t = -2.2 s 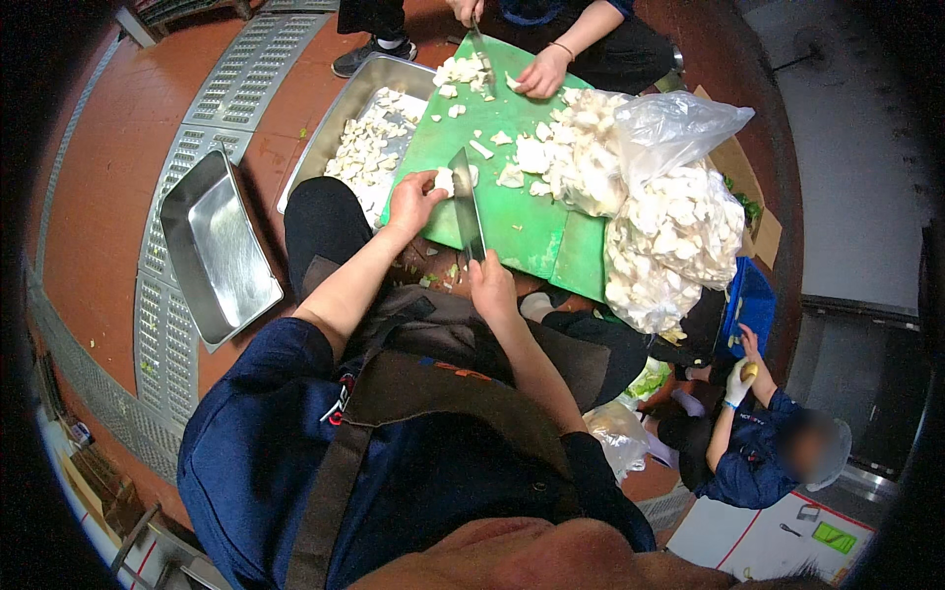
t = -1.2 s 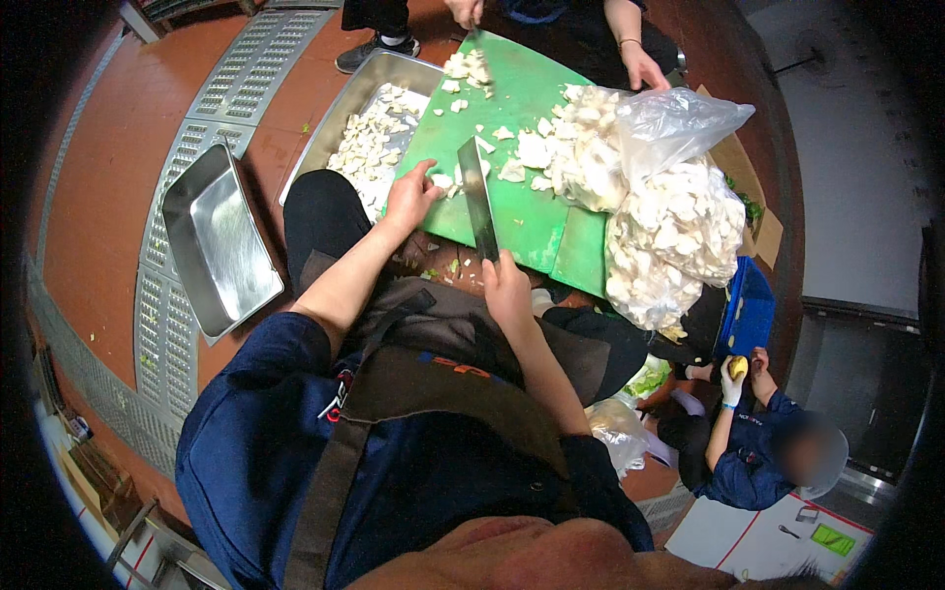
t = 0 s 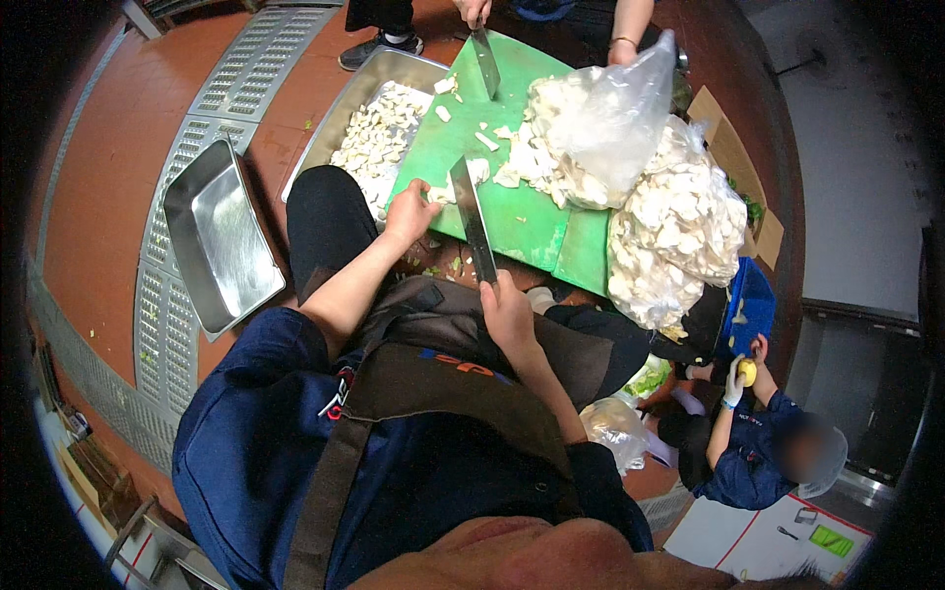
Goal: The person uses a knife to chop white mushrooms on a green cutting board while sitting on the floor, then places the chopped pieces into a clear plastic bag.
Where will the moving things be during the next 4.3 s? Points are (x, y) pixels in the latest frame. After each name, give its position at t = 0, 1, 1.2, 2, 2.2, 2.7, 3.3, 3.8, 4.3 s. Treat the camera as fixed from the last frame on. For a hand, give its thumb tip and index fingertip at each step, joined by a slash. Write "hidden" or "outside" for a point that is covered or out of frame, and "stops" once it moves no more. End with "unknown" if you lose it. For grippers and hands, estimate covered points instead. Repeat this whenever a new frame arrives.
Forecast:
steel cleaver: (472, 223) (519, 209) (505, 211) (496, 205) (487, 203) (487, 191) (477, 210) (523, 238) (512, 245)
white mushroom piece: (450, 187) (473, 172) (477, 166) (473, 169) (467, 168) (463, 172) (461, 156) hidden hidden
left hand: (436, 206)/(424, 191) (478, 190)/(455, 169) (474, 178)/(461, 162) (463, 181)/(462, 157) (462, 182)/(459, 161) (460, 188)/(453, 152) (458, 177)/(460, 155) (471, 159)/(479, 138) (455, 161)/(461, 146)
right hand: (484, 285)/(492, 279) (515, 264)/(525, 255) (509, 265)/(520, 258) (504, 266)/(514, 259) (492, 258)/(504, 253) (492, 252)/(503, 245) (475, 264)/(486, 257) (508, 290)/(517, 291) (498, 291)/(508, 291)

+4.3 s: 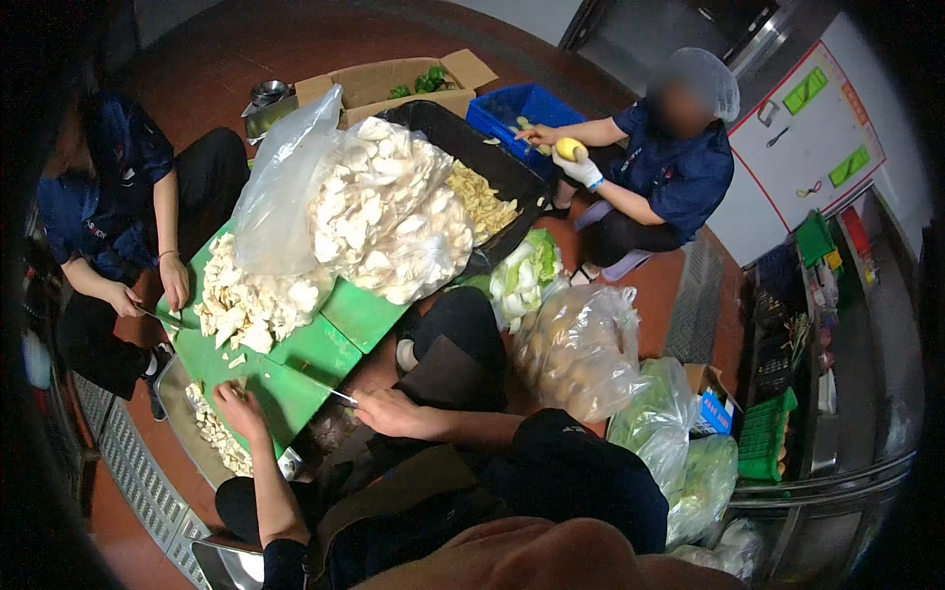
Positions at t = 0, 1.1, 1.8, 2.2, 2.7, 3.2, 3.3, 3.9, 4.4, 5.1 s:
steel cleaver: (320, 383) (305, 397) (307, 400) (307, 390) (297, 406) (290, 399) (285, 397) (279, 408) (335, 358) (317, 365)
white mushroom piece: (238, 389) (266, 401) (267, 402) (266, 405) (273, 401) (271, 401) (268, 400) (210, 415) hidden hidden
left hand: (245, 393)/(233, 384) (264, 411)/(257, 406) (265, 411)/(259, 408) (267, 409)/(260, 410) (273, 407)/(266, 409) (274, 408)/(263, 407) (274, 409)/(256, 403) (221, 417)/(207, 409) (227, 382)/(212, 380) (260, 388)/(252, 391)
right hand: (357, 412)/(362, 402) (344, 418)/(350, 407) (349, 419)/(352, 406) (344, 411)/(349, 400) (345, 419)/(349, 408) (336, 413)/(337, 401) (335, 412)/(333, 399) (330, 422)/(328, 409) (372, 385)/(375, 374) (363, 392)/(365, 385)

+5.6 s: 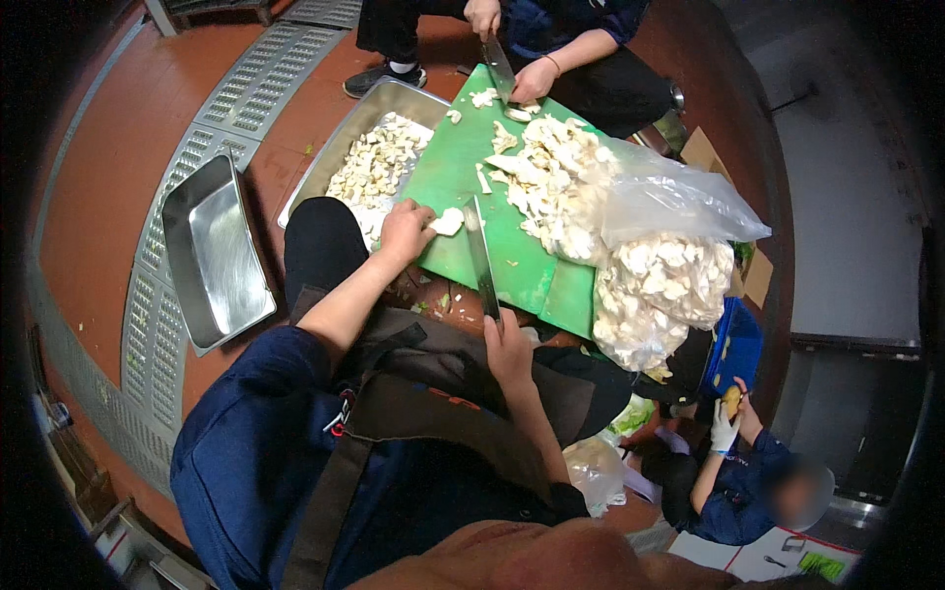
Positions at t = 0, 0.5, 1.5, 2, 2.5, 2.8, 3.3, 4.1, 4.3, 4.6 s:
steel cleaver: (481, 260) (472, 248) (451, 255) (491, 254) (476, 238) (518, 277) stops
white mushroom piece: (447, 221) (451, 220) (453, 216) (466, 213) (402, 160) hidden hidden hidden hidden hidden
left hand: (434, 231)/(431, 217) (434, 228)/(433, 219) (422, 231)/(423, 224) (455, 239)/(458, 205) (403, 168)/(403, 155) (432, 193)/(432, 195) (395, 197)/(393, 205) (391, 196)/(389, 202) (384, 188)/(384, 193) (454, 190)/(451, 184)
right hand: (488, 321)/(496, 312) (481, 299)/(492, 298) (463, 311)/(473, 311) (483, 307)/(493, 306) (477, 299)/(486, 291) (513, 328)/(521, 324) stops

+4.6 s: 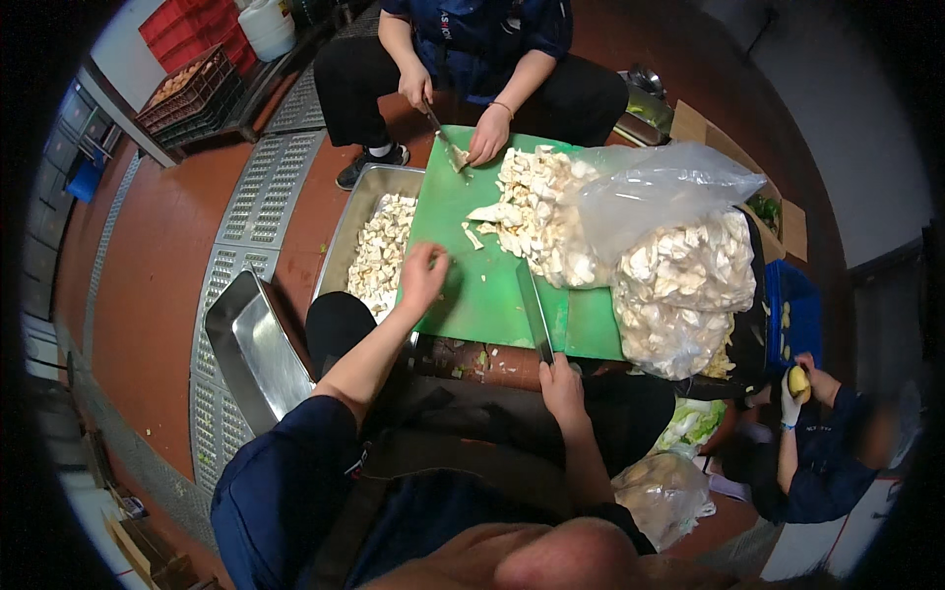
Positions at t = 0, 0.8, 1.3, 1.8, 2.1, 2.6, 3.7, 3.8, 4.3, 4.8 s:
steel cleaver: (534, 314) (533, 311) (533, 311) (497, 309) (493, 312) (490, 303) (470, 314) (469, 310) (500, 318) (490, 311)
long white mushroom piece: (489, 214) (492, 217) (484, 216) (462, 286) (462, 289) (461, 288) (460, 285) (461, 284) (469, 281) (467, 290)
left hand: (447, 255)/(444, 250) (485, 236)/(472, 214) (480, 237)/(475, 222) (449, 295)/(451, 279) (452, 296)/(452, 281) (453, 295)/(449, 284) (447, 294)/(444, 290) (446, 294)/(443, 288) (464, 294)/(466, 266) (466, 307)/(459, 275)
right hand: (545, 366)/(554, 362) (539, 363)/(549, 356) (540, 365)/(550, 356) (517, 366)/(526, 353) (514, 367)/(524, 360) (506, 357)/(517, 353) (492, 364)/(503, 360) (490, 361)/(500, 355) (513, 368)/(523, 367) (504, 367)/(513, 364)

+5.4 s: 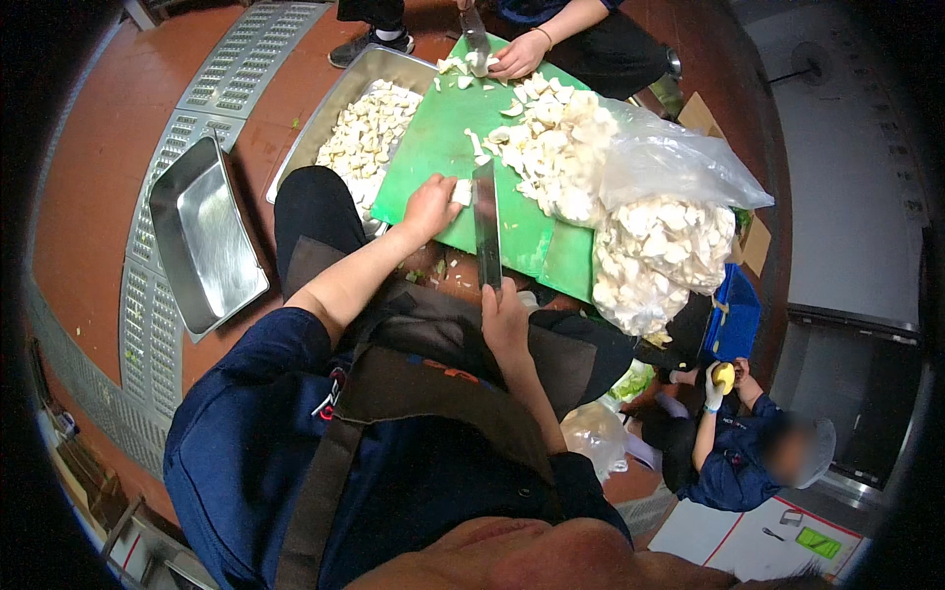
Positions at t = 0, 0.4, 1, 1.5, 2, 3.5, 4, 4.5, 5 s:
steel cleaver: (486, 227) (475, 226) (512, 206) (440, 177) (452, 191) (507, 229) (485, 222) (480, 220) (471, 221)
long white mushroom piece: (461, 192) (464, 192) (462, 182) (403, 136) hidden hidden hidden hidden hidden
white mushroom piece: hidden hidden hidden hidden hidden (441, 175) (453, 189) stops
left hand: (458, 203)/(455, 182) (458, 205)/(457, 183) (471, 212)/(479, 169) (408, 149)/(398, 124) (439, 171)/(436, 145) (450, 190)/(457, 177) (444, 194)/(441, 180) (448, 195)/(441, 187) (446, 199)/(439, 190)
right hand: (487, 286)/(495, 285) (475, 278)/(484, 280) (503, 258)/(513, 257) (449, 237)/(462, 228) (449, 246)/(460, 238) (505, 282)/(515, 281) (493, 283)/(501, 277) (482, 276)/(493, 276) (479, 276)/(489, 273)

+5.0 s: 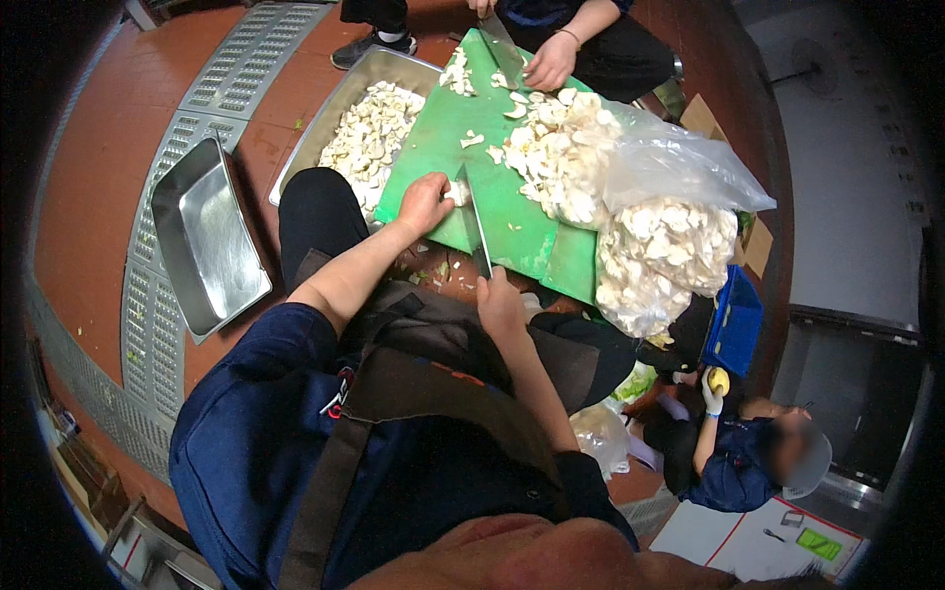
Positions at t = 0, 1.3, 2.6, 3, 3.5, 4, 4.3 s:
steel cleaver: (472, 223) (500, 239) (507, 236) (479, 228) (504, 226) (436, 198) (531, 250)
white mushroom piece: (456, 193) (488, 200) hidden hidden hidden hidden hidden
left hand: (448, 200)/(441, 192) (477, 214)/(475, 186) (453, 194)/(451, 190) (453, 198)/(449, 194) (447, 192)/(448, 170) (395, 148)/(391, 130) (477, 156)/(489, 133)
right hand: (481, 277)/(492, 274) (490, 290)/(500, 279) (504, 295)/(511, 285) (480, 284)/(489, 285) (499, 285)/(507, 279) (450, 262)/(461, 253) (519, 300)/(526, 294)

